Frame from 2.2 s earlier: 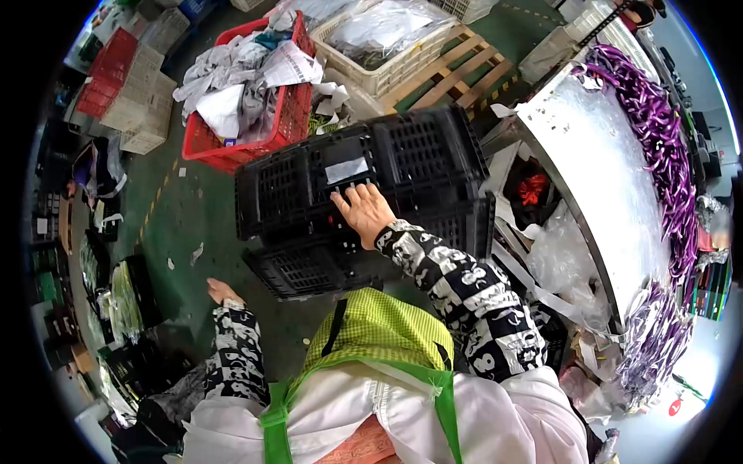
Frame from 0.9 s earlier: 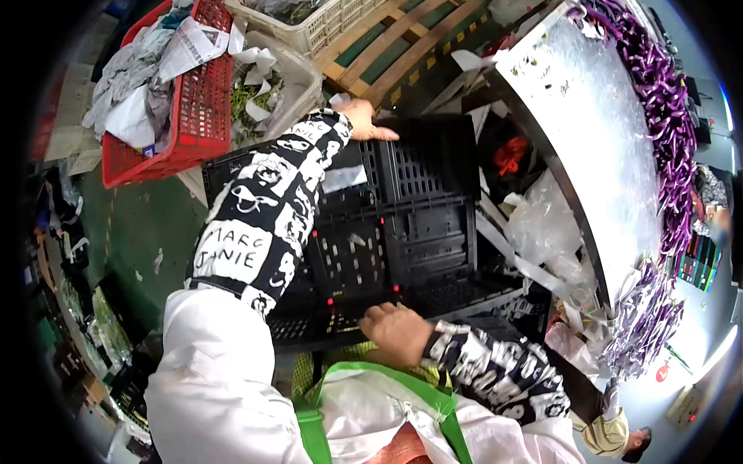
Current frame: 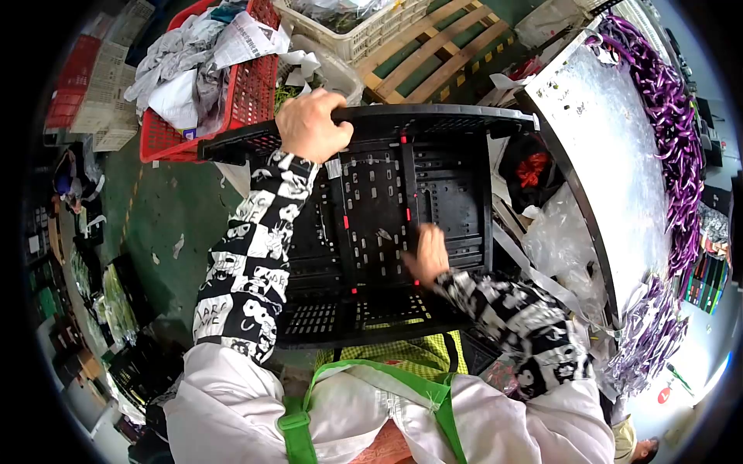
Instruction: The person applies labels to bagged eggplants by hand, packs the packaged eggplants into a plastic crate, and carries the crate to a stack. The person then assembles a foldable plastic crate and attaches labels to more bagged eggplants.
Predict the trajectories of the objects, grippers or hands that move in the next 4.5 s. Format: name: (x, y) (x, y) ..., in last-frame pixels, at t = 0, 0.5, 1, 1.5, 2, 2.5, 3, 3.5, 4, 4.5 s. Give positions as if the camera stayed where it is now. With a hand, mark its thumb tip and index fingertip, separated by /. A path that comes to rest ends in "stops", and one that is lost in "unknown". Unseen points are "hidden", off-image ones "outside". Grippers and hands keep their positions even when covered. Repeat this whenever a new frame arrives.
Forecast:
black foldable plastic crate: (371, 223) (372, 221) (384, 216) (366, 225) (366, 218) (381, 217) (440, 141) stops
white label backing strip: hidden hidden hidden hidden hidden hidden (602, 322) (611, 327) (627, 329) (655, 320)
green and white label: hidden hidden hidden hidden hidden hidden hidden hidden (629, 334) (658, 324)
left hand: (341, 121)/(342, 105) (361, 256)/(359, 246) (336, 252)/(317, 248) (293, 276)/(305, 256) (228, 241)/(201, 205) (261, 241)/(261, 238) (495, 304)/(486, 324) (588, 336)/(593, 339) (631, 305)/(654, 300) (658, 312)/(667, 314)
right hand: (405, 252)/(419, 225) (431, 227)/(451, 215) (511, 208)/(530, 211) (457, 263)/(470, 254) (516, 242)/(529, 231) (489, 338)/(489, 344) (555, 349)/(558, 350) (607, 332)/(606, 326) (618, 353)/(619, 346) (637, 341)/(643, 347)

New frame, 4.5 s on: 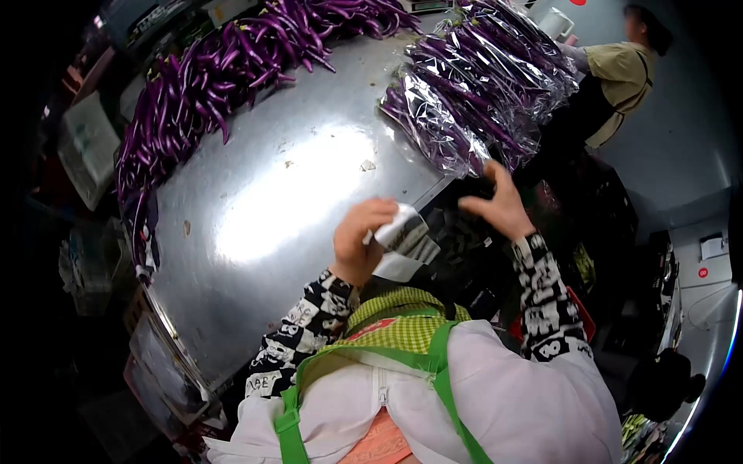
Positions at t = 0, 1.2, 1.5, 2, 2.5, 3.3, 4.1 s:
white label backing strip: (401, 241) (380, 219) (373, 221) (371, 225) (363, 255) (345, 240) (388, 185)
clear bag of eggplants: (432, 125) (432, 125) (432, 125) (432, 125) (432, 125) (287, 195) (290, 212)
clear bag of eggplants: hidden (435, 118) (435, 118) (435, 118) (435, 118) (432, 106) (336, 140)
green and white label: (409, 235) (390, 201) (396, 214) (371, 212) (344, 194) hidden (288, 211)
left hand: (388, 227)/(390, 217) (383, 193)/(375, 205) (360, 201)/(356, 193) (377, 211)/(370, 206) (361, 255)/(359, 259) (322, 207)/(318, 207) (369, 188)/(368, 190)
right hand: (464, 204)/(488, 162) (394, 200)/(384, 178) (392, 202)/(378, 182) (380, 207)/(372, 200) (346, 175)/(349, 176) (413, 133)/(438, 102) (395, 154)/(387, 146)

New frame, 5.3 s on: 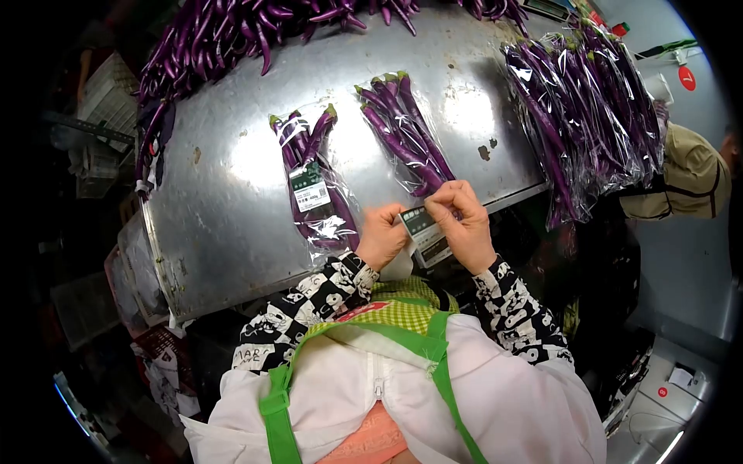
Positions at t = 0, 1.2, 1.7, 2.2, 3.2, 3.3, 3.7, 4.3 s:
white label backing strip: (404, 249) (475, 233) (478, 213) (476, 195) (517, 247) (518, 249) (491, 195) (475, 194)
clear bag of eggplants: hidden (595, 105) (444, 135) (462, 121) (413, 129) (399, 132) (312, 183) (312, 183)
green and white label: (427, 234) (393, 112) stops
green and white label: hidden hidden (499, 211) (492, 190) (415, 123) (400, 127) (308, 188) (308, 188)
left hand: (419, 220)/(417, 222) (478, 233)/(478, 228) (481, 196)/(482, 195) (483, 176)/(481, 173) (517, 249)/(511, 239) (518, 248)/(520, 235) (500, 193)/(497, 190) (474, 178)/(471, 184)
right hand: (431, 203)/(431, 198) (596, 107)/(606, 115) (467, 163)/(484, 158) (494, 187)/(490, 174) (404, 114)/(416, 97) (389, 119)/(399, 103) (496, 115)/(520, 89) (534, 133)/(552, 124)

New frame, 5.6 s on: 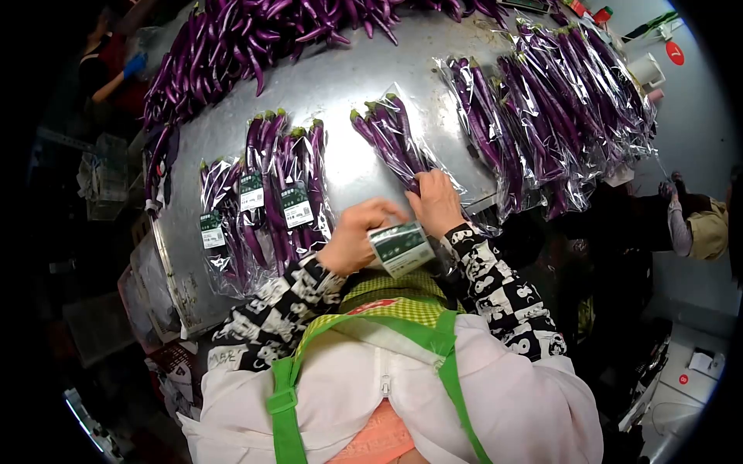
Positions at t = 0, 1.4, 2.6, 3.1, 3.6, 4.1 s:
white label backing strip: (401, 248) (422, 277) (412, 243) (426, 243) (436, 241) (437, 265)
clear bag of eggplants: (404, 151) (387, 158) (352, 164) stops
clear bag of eggplants: (482, 128) (482, 128) (482, 128) (482, 128) (482, 128) (432, 144)
green and white label: (402, 248) (391, 163) (353, 167) stops
green and white label: hidden hidden (434, 229) (440, 220) (451, 202) (438, 148)
left hand: (397, 234)/(392, 229) (417, 274)/(409, 268) (400, 206)/(411, 189) (445, 218)/(443, 203) (443, 210)/(441, 206) (444, 245)/(443, 239)
right hand: (411, 197)/(419, 183) (388, 154)/(391, 139) (430, 222)/(430, 197) (448, 214)/(445, 202) (457, 199)/(457, 195) (420, 136)/(428, 127)

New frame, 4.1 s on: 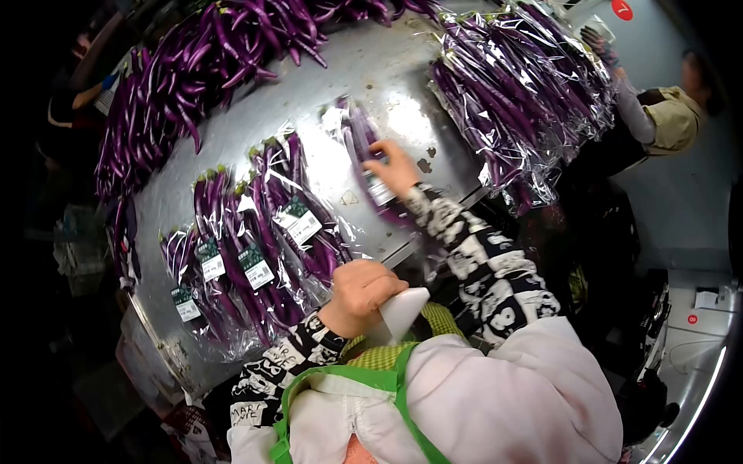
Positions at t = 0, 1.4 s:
white label backing strip: (398, 313) (398, 294)
clear bag of eggplants: (375, 174) (304, 216)
clear bag of eggplants: (476, 128) (432, 155)
green and white label: (378, 183) (306, 221)
left hand: (402, 291)/(398, 286) (403, 280)/(403, 271)
right hand: (362, 166)/(370, 152) (444, 136)/(447, 130)

